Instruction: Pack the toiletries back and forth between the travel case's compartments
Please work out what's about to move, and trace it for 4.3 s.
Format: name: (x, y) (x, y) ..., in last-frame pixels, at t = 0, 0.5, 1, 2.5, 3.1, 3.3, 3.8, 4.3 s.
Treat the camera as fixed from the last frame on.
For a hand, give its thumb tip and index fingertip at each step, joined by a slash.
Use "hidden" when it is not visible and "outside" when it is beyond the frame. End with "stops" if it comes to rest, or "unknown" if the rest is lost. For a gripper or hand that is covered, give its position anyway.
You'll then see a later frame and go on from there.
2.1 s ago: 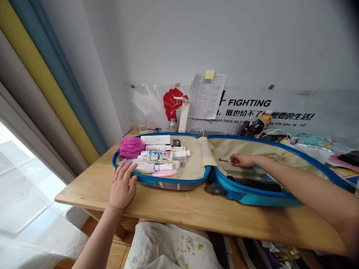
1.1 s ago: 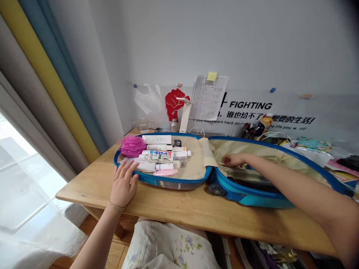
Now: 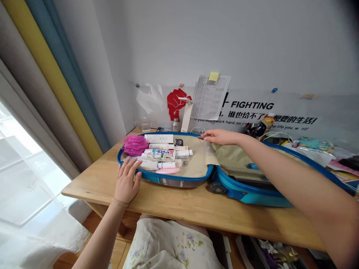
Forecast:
small brown cosmetic tube: (201, 137) (180, 142) (182, 148) stops
small blue bottle: (253, 166) (253, 166) (253, 166) (156, 146) (160, 147) stops
tall black bottle: (254, 183) (254, 183) (254, 183) hidden hidden hidden (257, 184) (257, 159)
right hand: (202, 138)/(203, 140) (181, 144)/(181, 142) (207, 134)/(207, 132) (163, 150)/(158, 142) (168, 138)/(168, 133) (198, 131)/(198, 130) (246, 182)/(234, 179) (245, 161)/(233, 149)

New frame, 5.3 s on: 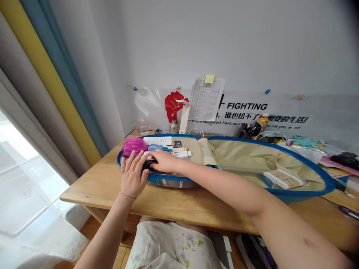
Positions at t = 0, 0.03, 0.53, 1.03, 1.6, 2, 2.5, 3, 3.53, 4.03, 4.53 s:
clear box of cotton swabs: (286, 178) (286, 178) (283, 176) (281, 175) (216, 141) (178, 152) stops
white and blue box: (273, 181) (273, 181) (273, 181) (273, 181) (273, 181) (273, 181) (273, 181) (271, 178) (272, 179) (196, 141) (153, 150)
right hand: (150, 166)/(146, 156) (150, 165)/(146, 155) (230, 153)/(228, 151) (273, 180)/(270, 170) (215, 150)/(213, 132) (182, 160)/(175, 147) (231, 146)/(233, 143) (265, 179)/(269, 173) (274, 181)/(278, 176) (203, 147)/(202, 136) (158, 158)/(156, 146)

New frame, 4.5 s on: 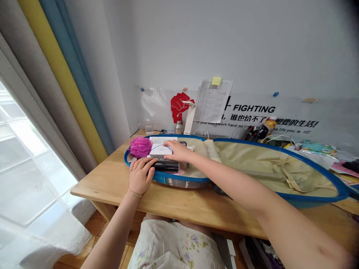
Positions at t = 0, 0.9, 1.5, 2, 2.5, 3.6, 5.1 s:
white and blue box: (162, 149) (161, 151) (160, 152) (160, 152) (160, 152) hidden (209, 182)
blue travel case: (219, 169) (219, 169) (218, 168) (200, 168) (165, 164) (154, 161) (154, 161)
left hand: (152, 166)/(157, 159) (152, 167)/(157, 157) (184, 178)/(187, 174) (162, 177)/(165, 173) (126, 172)/(129, 166) unknown
right hand: (164, 158)/(163, 146) (168, 144)/(163, 144) (290, 191)/(280, 183) (272, 194)/(263, 186) (223, 193)/(216, 180) (255, 188)/(242, 175) (256, 187)/(243, 178)

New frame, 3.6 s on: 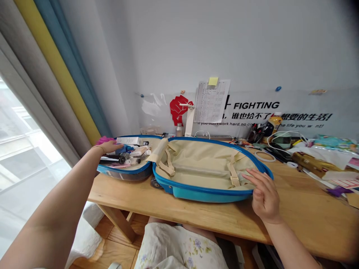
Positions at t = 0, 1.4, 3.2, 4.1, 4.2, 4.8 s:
white and blue box: hidden (208, 183) (226, 180) stops
long white carton: (128, 140) (128, 140) (136, 138) (146, 127) (170, 119) (213, 174)

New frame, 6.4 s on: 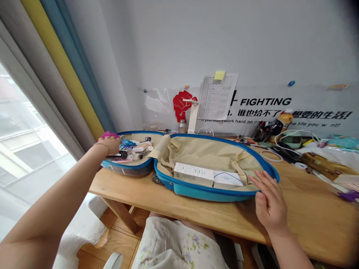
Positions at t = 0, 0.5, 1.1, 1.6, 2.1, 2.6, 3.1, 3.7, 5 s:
small blue bottle: (128, 143) (128, 143) (128, 143) (128, 143) (128, 143) (142, 134) (156, 124) (226, 162) (222, 165)
tall black bottle: (115, 155) (113, 144) (197, 177) (198, 180) stops
left hand: (120, 148)/(121, 143) (115, 148)/(114, 142) (190, 182)/(194, 169) (188, 182)/(192, 173) (186, 167)/(187, 167) (128, 147)/(131, 141) (155, 131)/(154, 125) (222, 167)/(219, 161) (118, 155)/(122, 148)

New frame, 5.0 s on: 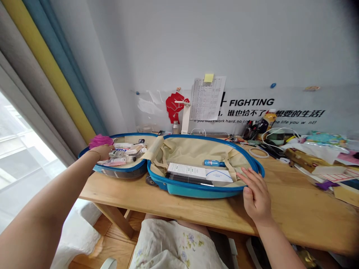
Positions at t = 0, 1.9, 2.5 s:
small clear bottle: (115, 153) (179, 159) (179, 159)
left hand: (111, 159)/(115, 151) (138, 138)/(136, 133) (129, 148)/(128, 144)

